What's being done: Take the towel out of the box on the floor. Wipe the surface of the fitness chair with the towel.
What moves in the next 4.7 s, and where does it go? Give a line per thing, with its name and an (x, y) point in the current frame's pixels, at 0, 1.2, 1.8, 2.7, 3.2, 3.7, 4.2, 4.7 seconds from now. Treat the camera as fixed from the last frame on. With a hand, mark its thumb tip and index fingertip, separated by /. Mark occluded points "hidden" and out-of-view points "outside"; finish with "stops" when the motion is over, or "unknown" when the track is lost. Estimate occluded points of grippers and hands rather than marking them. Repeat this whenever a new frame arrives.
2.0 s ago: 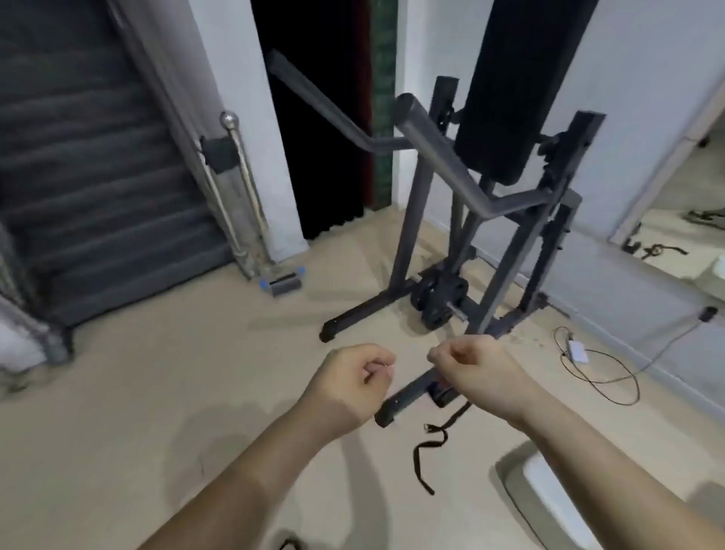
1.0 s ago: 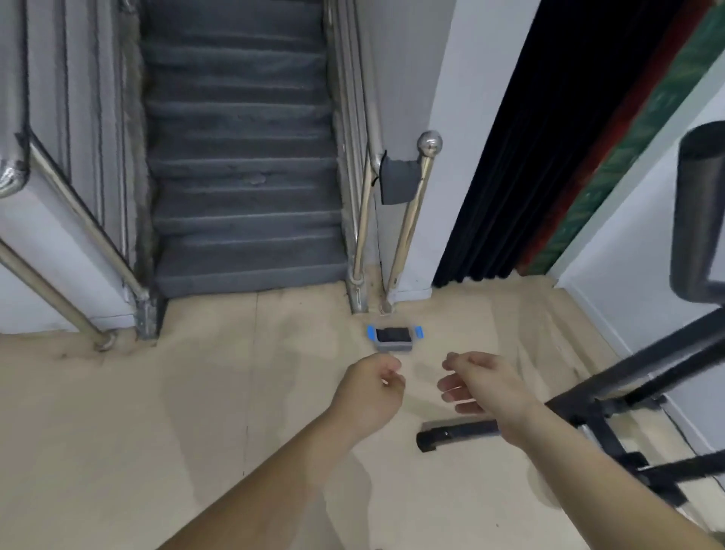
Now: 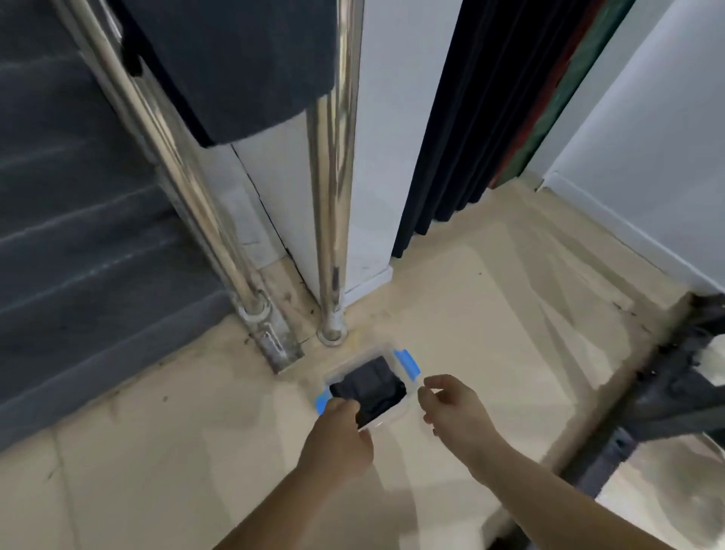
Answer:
gray and green towel: (369, 389) (387, 387) (491, 381) hidden hidden hidden hidden hidden
left hand: (363, 429)/(361, 419) (385, 388)/(384, 383) (486, 380)/(480, 342) unknown
right hand: (422, 392)/(419, 387) (381, 414)/(395, 355) (504, 293)/(451, 334) unknown

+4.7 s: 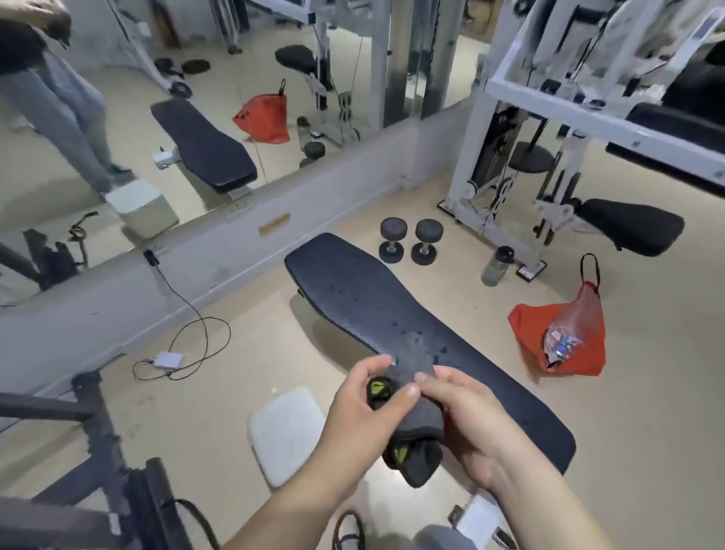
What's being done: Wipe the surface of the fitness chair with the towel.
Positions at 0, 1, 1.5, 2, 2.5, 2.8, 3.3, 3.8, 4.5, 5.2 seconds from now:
gray and green towel: (413, 422) (392, 210) (320, 220) (331, 257) (341, 275) (322, 257) (342, 268) (364, 273) (371, 282) (372, 290)
left hand: (417, 393)/(402, 368) (391, 181)/(390, 191) (326, 210)/(321, 209) (335, 257)/(329, 255) (338, 278)/(339, 272) (322, 258)/(317, 254) (343, 268)/(338, 264) (361, 270)/(365, 262) (368, 281)/(373, 273) (368, 292)/(373, 283)
right hand: (414, 386)/(406, 384) (400, 196)/(394, 191) (355, 217)/(352, 222) (372, 262)/(381, 268) (369, 266)/(375, 276) (374, 274)/(381, 272) (379, 277)/(383, 271) (380, 276)/(383, 271) (385, 281)/(385, 280) (389, 291)/(392, 292)

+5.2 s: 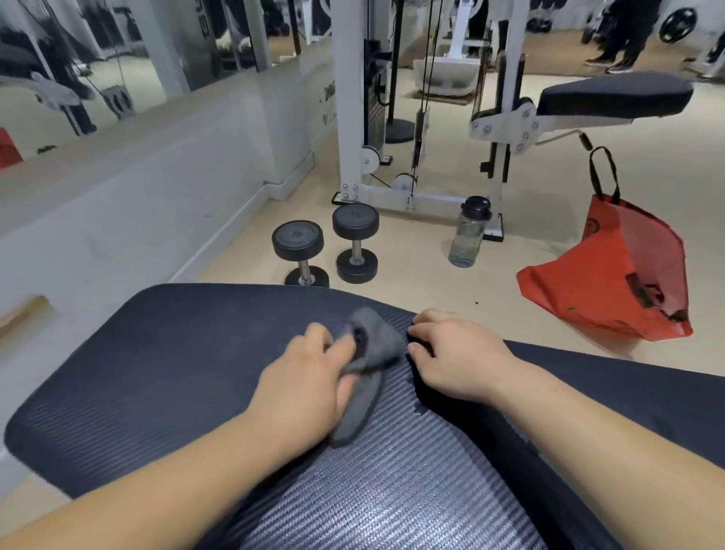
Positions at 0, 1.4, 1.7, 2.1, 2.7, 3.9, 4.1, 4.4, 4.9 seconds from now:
gray and green towel: (365, 365) (245, 395) (351, 455) (401, 357) (471, 353) (499, 369) (503, 371) (542, 381) (630, 426)
left hand: (357, 376)/(356, 343) (248, 403)/(223, 384) (313, 409)/(324, 375) (314, 369)/(333, 357) (383, 375)/(403, 366) (419, 414)/(428, 409) (416, 418)/(428, 409) (418, 428)/(435, 427) (511, 452)/(530, 436)
right hand: (409, 342)/(410, 341) (335, 411)/(341, 373) (324, 416)/(349, 401) (413, 391)/(410, 353) (468, 386)/(475, 355) (503, 394)/(505, 360) (486, 403)/(496, 369) (545, 410)/(547, 374) (622, 463)/(623, 420)

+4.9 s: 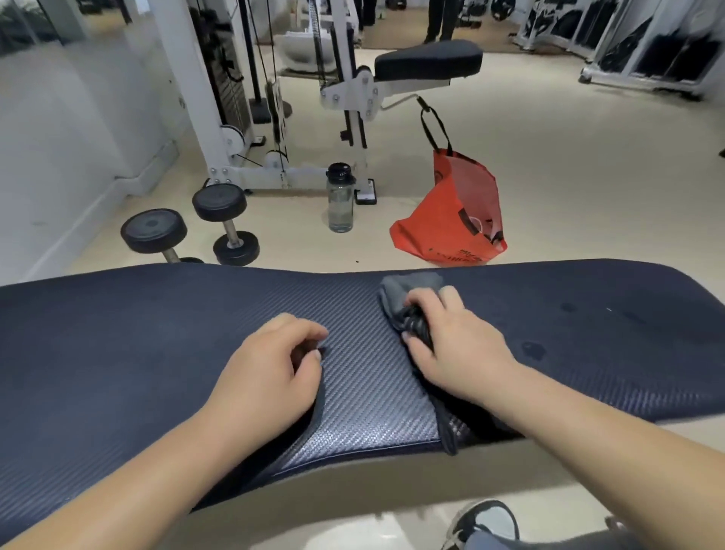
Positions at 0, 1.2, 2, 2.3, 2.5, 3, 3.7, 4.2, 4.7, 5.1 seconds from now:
gray and green towel: (408, 308) (500, 335) (484, 350) (484, 359) (537, 364) (496, 330) (544, 288) (530, 324) (579, 314) (643, 315)
left hand: (315, 351)/(329, 334) (487, 353)/(497, 314) (485, 363)/(473, 327) (494, 330)/(460, 326) (543, 330)/(515, 332) (466, 312)/(470, 326) (464, 285)/(469, 282) (472, 286)/(464, 292) (492, 289)/(484, 283) (552, 307)/(543, 311)
right hand: (405, 337)/(405, 306) (515, 255)/(501, 248) (487, 287)/(513, 306) (481, 298)/(489, 301) (532, 310)/(529, 298) (497, 357)/(514, 338) (547, 297)/(555, 289) (521, 323)/(524, 312) (583, 308)/(583, 300) (656, 312)/(655, 306)

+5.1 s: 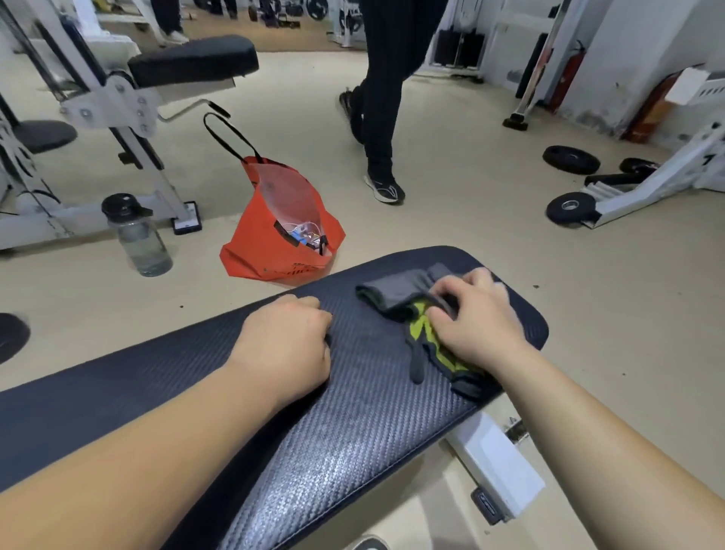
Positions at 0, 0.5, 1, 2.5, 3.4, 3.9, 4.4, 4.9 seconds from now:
gray and green towel: (421, 312) (459, 295) (428, 278) (307, 317) (396, 323) (430, 268) (112, 463) outside
left hand: (324, 338)/(321, 343) (314, 341)/(315, 348) (308, 347)/(315, 348) (191, 366)/(207, 358) (293, 385)/(310, 372) (292, 378)/(305, 367) outside outside
right hand: (429, 307)/(431, 298) (460, 290)/(468, 284) (433, 271)/(440, 264) (296, 318)/(308, 303) (396, 317)/(409, 308) (430, 264)/(441, 259) (85, 463)/(119, 422) outside

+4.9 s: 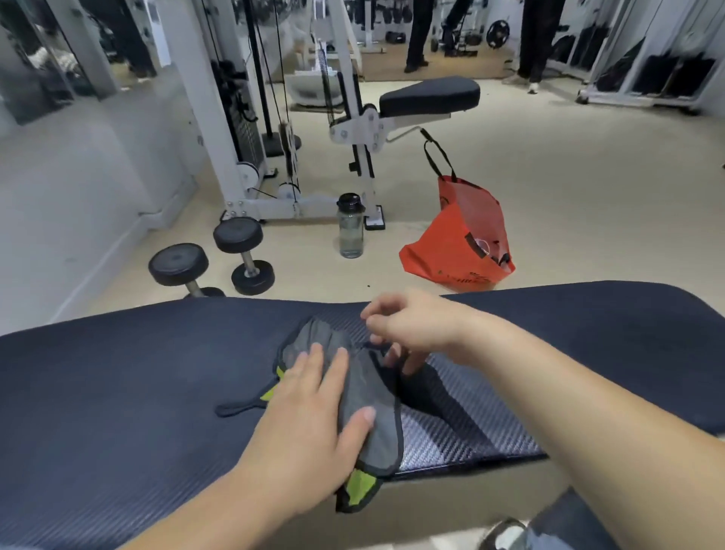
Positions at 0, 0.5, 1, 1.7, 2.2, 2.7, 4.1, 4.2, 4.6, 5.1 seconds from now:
gray and green towel: (346, 397) (366, 333) (284, 359) (38, 480) (98, 509) (91, 510) outside (34, 407) (162, 347) (241, 365)
left hand: (369, 405)/(346, 342) (407, 341)/(404, 311) (312, 389)/(316, 357) (112, 483)/(84, 443) outside/(126, 499) outside (53, 406)/(31, 370) (92, 405)/(89, 359) (197, 359)/(205, 322) (263, 388)/(280, 344)
right hand: (370, 321)/(363, 326) (420, 268)/(416, 284) (324, 301)/(328, 314) (200, 393)/(208, 409) (215, 468)/(137, 444) (173, 413)/(164, 374) (187, 297)/(217, 300) (205, 287)/(228, 308) (276, 298)/(273, 303) (298, 294)/(286, 290)

